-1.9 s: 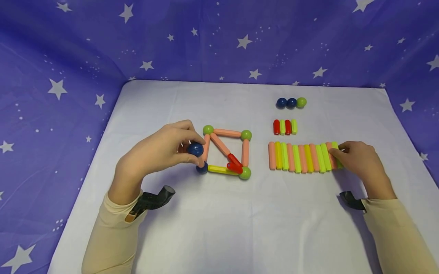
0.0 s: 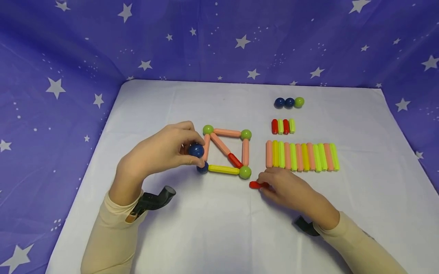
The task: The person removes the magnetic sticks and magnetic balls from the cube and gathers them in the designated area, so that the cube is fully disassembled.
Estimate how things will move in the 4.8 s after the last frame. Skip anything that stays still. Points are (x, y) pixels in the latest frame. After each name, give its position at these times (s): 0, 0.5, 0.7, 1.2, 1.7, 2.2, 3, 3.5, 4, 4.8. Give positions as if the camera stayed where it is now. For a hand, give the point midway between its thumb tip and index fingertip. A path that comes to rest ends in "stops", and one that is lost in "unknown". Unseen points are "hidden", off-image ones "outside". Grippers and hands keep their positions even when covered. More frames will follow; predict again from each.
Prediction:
short red magnetic stick: (258, 185) (293, 141) (304, 128) (297, 126) stops
dark blue magnetic ball: (196, 151) (200, 154) (199, 153) (196, 150) (197, 149) (201, 150) (263, 120) (314, 106) (310, 105) (307, 104)
right hand: (261, 189) (293, 143) (303, 128) (297, 123) (284, 121) (204, 152) (258, 120) (308, 105) (307, 105) (314, 90)

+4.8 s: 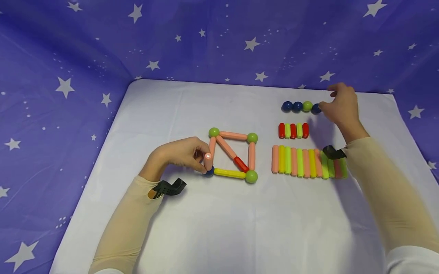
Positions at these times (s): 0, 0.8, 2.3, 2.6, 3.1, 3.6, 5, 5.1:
long pink magnetic stick: (208, 161) (228, 195) (349, 165) stops
green magnetic ball: (251, 177) (251, 177) (251, 177) (249, 178) (249, 179) (251, 182) (328, 109) (328, 110)
left hand: (205, 171) (211, 174) (216, 171) (217, 177) stops
right hand: (324, 95) (228, 190) (257, 177) (245, 182) (245, 182) (245, 187) (328, 107) (329, 106)

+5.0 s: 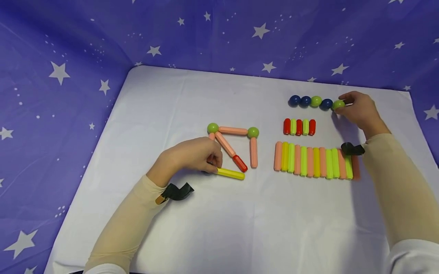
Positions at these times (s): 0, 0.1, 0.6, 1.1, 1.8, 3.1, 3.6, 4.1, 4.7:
long pink magnetic stick: (254, 153) (254, 153) (254, 153) (254, 155) (267, 160) hidden (366, 173) stops
long yellow magnetic stick: (230, 174) (230, 174) (230, 174) (230, 174) (230, 174) (229, 174) (219, 176) (268, 178) (369, 156)
right hand: (339, 103) (339, 102) (343, 98) (255, 147) (267, 158) (312, 156) (221, 178) (266, 178) (368, 155)

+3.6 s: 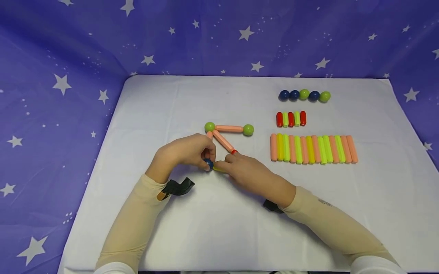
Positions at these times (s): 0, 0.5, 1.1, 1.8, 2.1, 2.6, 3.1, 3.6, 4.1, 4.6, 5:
long yellow magnetic stick: (219, 170) (266, 165) (357, 139) (356, 142) (358, 148) stops
short red magnetic stick: (235, 153) (235, 153) (235, 153) (235, 153) (235, 153) (236, 154) (240, 159) (274, 142) (314, 116) (307, 118) (307, 118)
right hand: (222, 172) (264, 167) (357, 138) (344, 137) (298, 136) (237, 155) (237, 159) (273, 141) (311, 113) (306, 115) (288, 113)

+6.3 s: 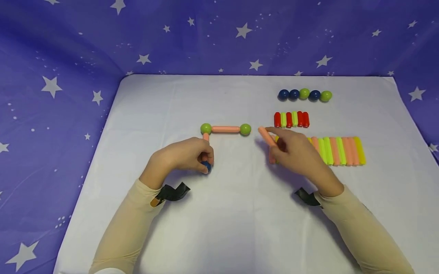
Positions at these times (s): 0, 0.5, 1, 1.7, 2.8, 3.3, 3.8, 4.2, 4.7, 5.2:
long pink magnetic stick: (268, 139) (367, 136) (365, 145) stops
dark blue magnetic ball: (206, 167) (209, 167) (210, 166) (219, 168) (244, 148) (318, 111) (341, 101) (337, 96) stops
green magnetic ball: (245, 129) (245, 129) (245, 129) (245, 122) (246, 129) (246, 129) (246, 129) (246, 129) (246, 129) (243, 146)
long pink magnetic stick: (226, 129) (226, 129) (226, 129) (227, 126) (227, 131) (227, 131) (227, 131) (227, 131) (227, 131) (224, 142)
long pink magnetic stick: (206, 138) (206, 138) (206, 138) (213, 149) (209, 152) (209, 152) (209, 152) (209, 152) (209, 152) (199, 159)
left hand: (207, 170) (207, 170) (208, 170) (211, 137) (209, 141) (209, 142) (210, 141) (210, 141) (209, 142) (206, 146)
right hand: (269, 138) (366, 136) (373, 139) (248, 158) (240, 150) (317, 107) (342, 98) (338, 92) (337, 87) (246, 144)

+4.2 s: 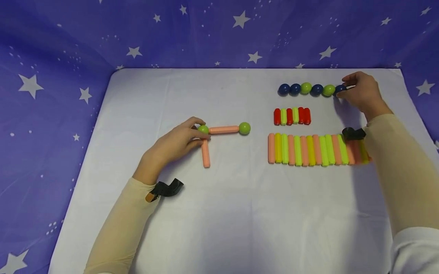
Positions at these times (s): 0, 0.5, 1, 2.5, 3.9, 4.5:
green magnetic ball: (244, 128) (244, 128) (241, 147) (350, 93) hidden (357, 95)
green magnetic ball: (203, 130) (203, 130) (200, 137) (195, 140) (196, 141) (199, 146)
long pink magnetic stick: (224, 129) (224, 129) (221, 141) (215, 142) stops
long pink magnetic stick: (206, 152) (206, 152) (194, 160) (192, 163) (192, 164) (210, 170)
right hand: (341, 87) (341, 81) (244, 144) (351, 85) unknown

